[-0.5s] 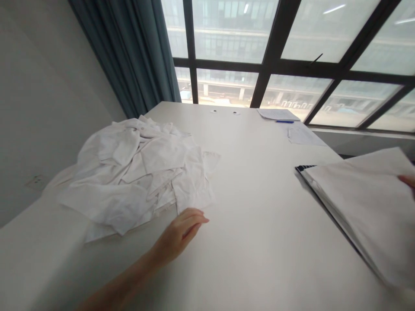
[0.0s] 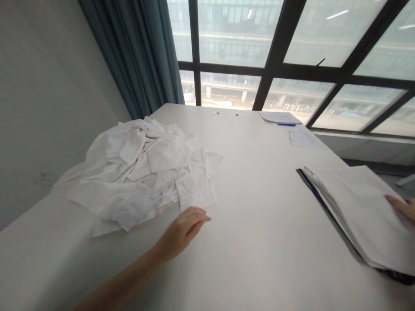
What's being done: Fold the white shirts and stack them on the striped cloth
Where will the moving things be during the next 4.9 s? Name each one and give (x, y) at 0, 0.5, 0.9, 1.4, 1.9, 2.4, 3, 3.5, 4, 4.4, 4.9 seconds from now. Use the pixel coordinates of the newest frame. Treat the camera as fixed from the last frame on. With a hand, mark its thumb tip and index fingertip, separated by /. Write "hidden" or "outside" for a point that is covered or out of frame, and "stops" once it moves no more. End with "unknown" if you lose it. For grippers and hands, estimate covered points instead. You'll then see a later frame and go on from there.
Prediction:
white button-up shirt: (167, 169) (167, 169) (167, 169) (167, 169) (167, 169) (168, 173) (191, 193) (198, 192) (195, 207) (199, 203) (198, 205)
left hand: (202, 221)/(210, 222) (204, 222)/(211, 222) (204, 225)/(216, 217) (205, 225)/(216, 217) (195, 215)/(206, 210) (163, 158)/(164, 158) (218, 209)/(223, 204) (180, 206)/(184, 192) (178, 214)/(167, 221) (190, 158)/(180, 157) (201, 161)/(198, 157)
right hand: (377, 186)/(394, 203) (367, 191)/(372, 187) (260, 215)/(256, 202) (261, 214)/(257, 202) (261, 215)/(257, 202) (261, 215)/(256, 203) (270, 216)/(263, 200) (291, 208)/(283, 204) (296, 203)/(291, 202) (233, 174)/(227, 172) (226, 176)/(220, 176)

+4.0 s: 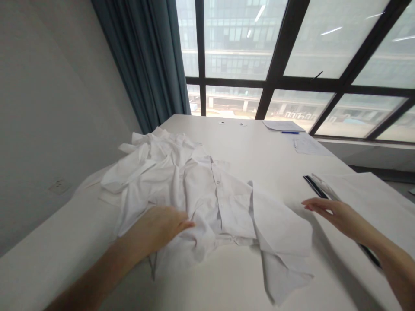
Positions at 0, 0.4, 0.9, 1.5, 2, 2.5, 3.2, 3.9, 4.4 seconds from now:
white button-up shirt: (207, 212) (209, 209) (210, 211) (214, 214) (215, 214) (216, 214) (220, 203) (222, 200) (224, 192)
left hand: (192, 218)/(181, 226) (200, 165)/(190, 164) (211, 168)/(208, 164) (221, 185)/(218, 188) (213, 187)/(217, 193) (223, 193)/(224, 181) (207, 155)/(205, 156) (205, 158)/(203, 153) (210, 146)/(209, 142)
right hand: (307, 209)/(301, 208) (242, 180)/(236, 178) (236, 183)/(229, 182) (235, 185)/(231, 173) (235, 187)/(240, 185) (249, 175)/(254, 178) (248, 171)/(252, 176) (265, 169)/(271, 170) (277, 154)/(274, 152)

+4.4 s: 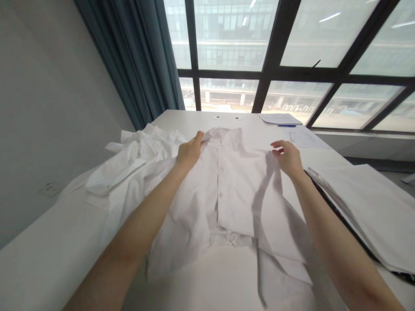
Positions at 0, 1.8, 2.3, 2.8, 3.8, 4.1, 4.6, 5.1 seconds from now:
white button-up shirt: (219, 190) (219, 197) (220, 196) (221, 193) (221, 188) (223, 191) (224, 211) (225, 210)
left hand: (203, 143)/(202, 139) (106, 153)/(114, 151) (175, 176)/(180, 169) (183, 150)/(183, 149) (159, 221)/(164, 204) (159, 227)/(165, 216) (156, 225)/(154, 215) (194, 303)/(192, 291)
right hand: (272, 149)/(270, 147) (376, 170)/(369, 171) (266, 194)/(259, 186) (249, 173)/(248, 166) (273, 219)/(266, 215) (285, 212)/(280, 211) (304, 230)/(301, 228) (285, 236)/(277, 228)

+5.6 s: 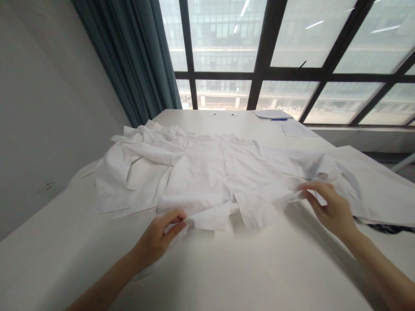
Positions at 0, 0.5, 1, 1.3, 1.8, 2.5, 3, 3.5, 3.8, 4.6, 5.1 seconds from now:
white button-up shirt: (227, 181) (230, 197) stops
left hand: (186, 221)/(185, 226) (195, 259)/(200, 251) (213, 285)/(225, 249) (221, 268)/(223, 269) (220, 271)/(223, 277) (214, 265)/(234, 260) (222, 287)/(240, 281) (224, 306)/(241, 291) outside/(248, 294) outside/(246, 297) outside/(245, 296)
right hand: (304, 194)/(299, 192) (314, 202)/(317, 216) (279, 259)/(258, 249) (269, 247)/(267, 253) (262, 242)/(252, 242) (259, 256)/(240, 250) (259, 262)/(239, 246) (263, 264)/(243, 262) (257, 246)/(241, 231) stops

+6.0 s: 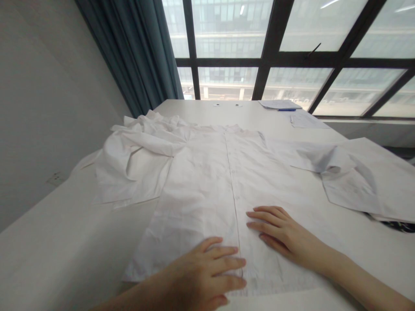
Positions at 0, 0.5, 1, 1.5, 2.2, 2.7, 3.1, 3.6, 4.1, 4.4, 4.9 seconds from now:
left hand: (229, 304)/(246, 290) (230, 303)/(245, 289) (230, 303)/(245, 289) (219, 259)/(233, 256) (169, 157)/(175, 147) (170, 150)/(172, 150) (180, 142)/(182, 140) (214, 165)/(212, 154) (197, 176)/(195, 161) (202, 178)/(201, 165) (219, 183)/(221, 167)
right hand: (262, 237)/(247, 227) (262, 237)/(247, 227) (262, 237)/(247, 227) (261, 238)/(247, 228) (244, 263)/(223, 257) (215, 278)/(195, 251) (222, 237)/(204, 219) (246, 177)/(240, 166) (281, 182)/(277, 170) (264, 211)/(253, 191) (244, 270)/(221, 253)

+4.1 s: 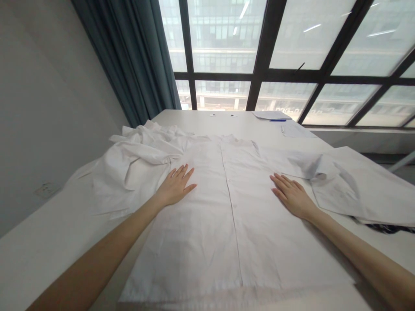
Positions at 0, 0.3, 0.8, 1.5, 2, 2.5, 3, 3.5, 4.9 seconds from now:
left hand: (194, 184)/(193, 170) (200, 186)/(199, 174) (216, 191)/(218, 175) (199, 158)/(202, 152) (196, 156)/(199, 151) (195, 156)/(198, 151) (194, 156)/(198, 150) (225, 166)/(224, 156) (226, 170)/(224, 160)
right hand: (274, 189)/(271, 178) (259, 218)/(248, 198) (241, 276)/(219, 260) (220, 206)/(210, 195) (187, 218)/(178, 202) (179, 300)/(159, 282) (242, 166)/(241, 158) unknown

